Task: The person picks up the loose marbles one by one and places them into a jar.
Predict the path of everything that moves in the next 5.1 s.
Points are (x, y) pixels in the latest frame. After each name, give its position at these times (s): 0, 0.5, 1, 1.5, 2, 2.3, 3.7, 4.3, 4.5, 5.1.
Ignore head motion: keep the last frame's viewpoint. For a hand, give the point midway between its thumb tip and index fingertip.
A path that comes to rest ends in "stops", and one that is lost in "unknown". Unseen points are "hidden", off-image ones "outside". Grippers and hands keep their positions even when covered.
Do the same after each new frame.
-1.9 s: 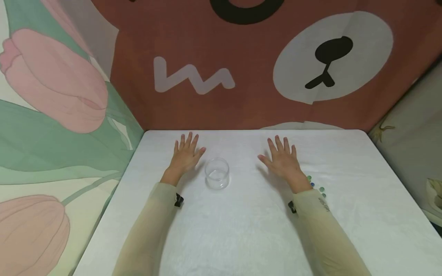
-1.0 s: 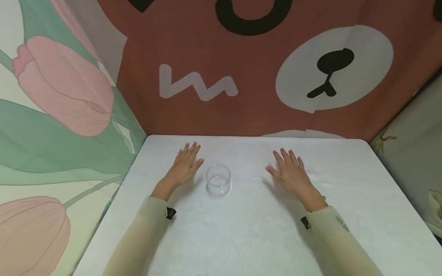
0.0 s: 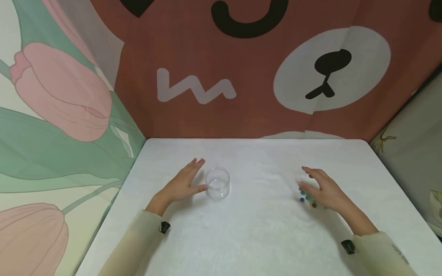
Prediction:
pale green glass marble: (325, 206) (325, 206) (325, 206) (325, 206) (325, 206) (326, 207) (300, 190) (285, 188) (281, 187) (261, 181)
left hand: (208, 173) (209, 177) (212, 180) (214, 180) (217, 181) stops
right hand: (303, 176) (318, 188) (324, 199) (326, 205) (326, 209) (326, 208) (303, 192) (288, 190) (283, 188) (263, 183)

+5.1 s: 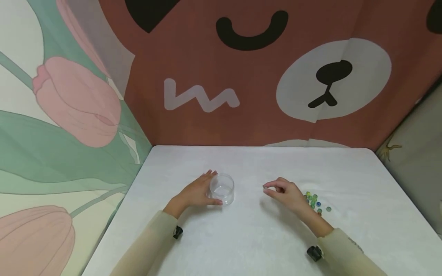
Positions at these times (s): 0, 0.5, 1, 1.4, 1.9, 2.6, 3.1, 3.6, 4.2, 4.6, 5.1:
pale green glass marble: (264, 188) (252, 183) (242, 180) (236, 179) (229, 179) (225, 181) (224, 181) hidden hidden hidden hidden
right hand: (266, 189) (254, 184) (243, 181) (237, 180) (230, 180) (227, 182) (226, 182) (225, 180) (228, 179) (237, 181) (255, 183)

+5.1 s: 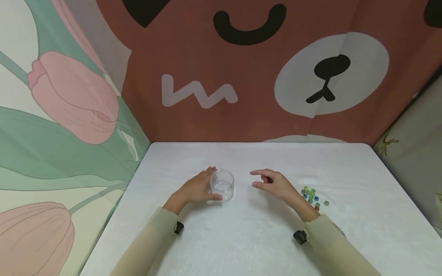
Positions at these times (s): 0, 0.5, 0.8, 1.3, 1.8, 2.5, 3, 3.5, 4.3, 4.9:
clear greenish glass marble: (327, 203) (327, 203) (327, 203) (327, 203) (327, 203) (327, 203) (327, 203) (327, 203) (325, 203) (319, 198)
right hand: (253, 179) (270, 186) (283, 189) (308, 195) (324, 199) (324, 204) (324, 206) (326, 204) (326, 203) (320, 199)

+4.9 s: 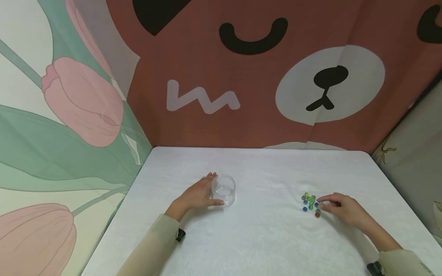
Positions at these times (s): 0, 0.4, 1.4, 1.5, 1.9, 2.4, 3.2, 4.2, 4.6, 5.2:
clear greenish glass marble: (319, 203) (313, 201) (293, 196) (291, 196) (282, 194) (274, 193) (260, 191) (243, 187) (236, 185) (229, 182)
right hand: (320, 205) (314, 201) (294, 196) (292, 196) (284, 196) (276, 194) (261, 192) (243, 188) (237, 186) (230, 183)

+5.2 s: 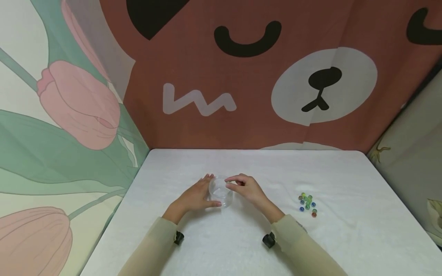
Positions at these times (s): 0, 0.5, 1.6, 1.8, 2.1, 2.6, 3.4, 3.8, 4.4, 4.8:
right hand: (227, 184) (225, 183) (223, 181) (223, 181) (225, 182) (235, 185) (252, 190) (260, 194) (273, 197) (282, 199)

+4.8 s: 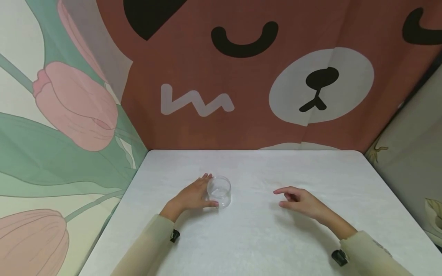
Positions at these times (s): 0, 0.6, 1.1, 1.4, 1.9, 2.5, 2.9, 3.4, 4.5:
green swirl glass marble: (309, 197) (309, 197) (309, 197) (309, 197) (309, 197) (309, 197) (309, 197) (308, 197) (288, 191)
right hand: (280, 199) (298, 196) (307, 193) (309, 194) (311, 198) (311, 199) (312, 199) (311, 199) (289, 191)

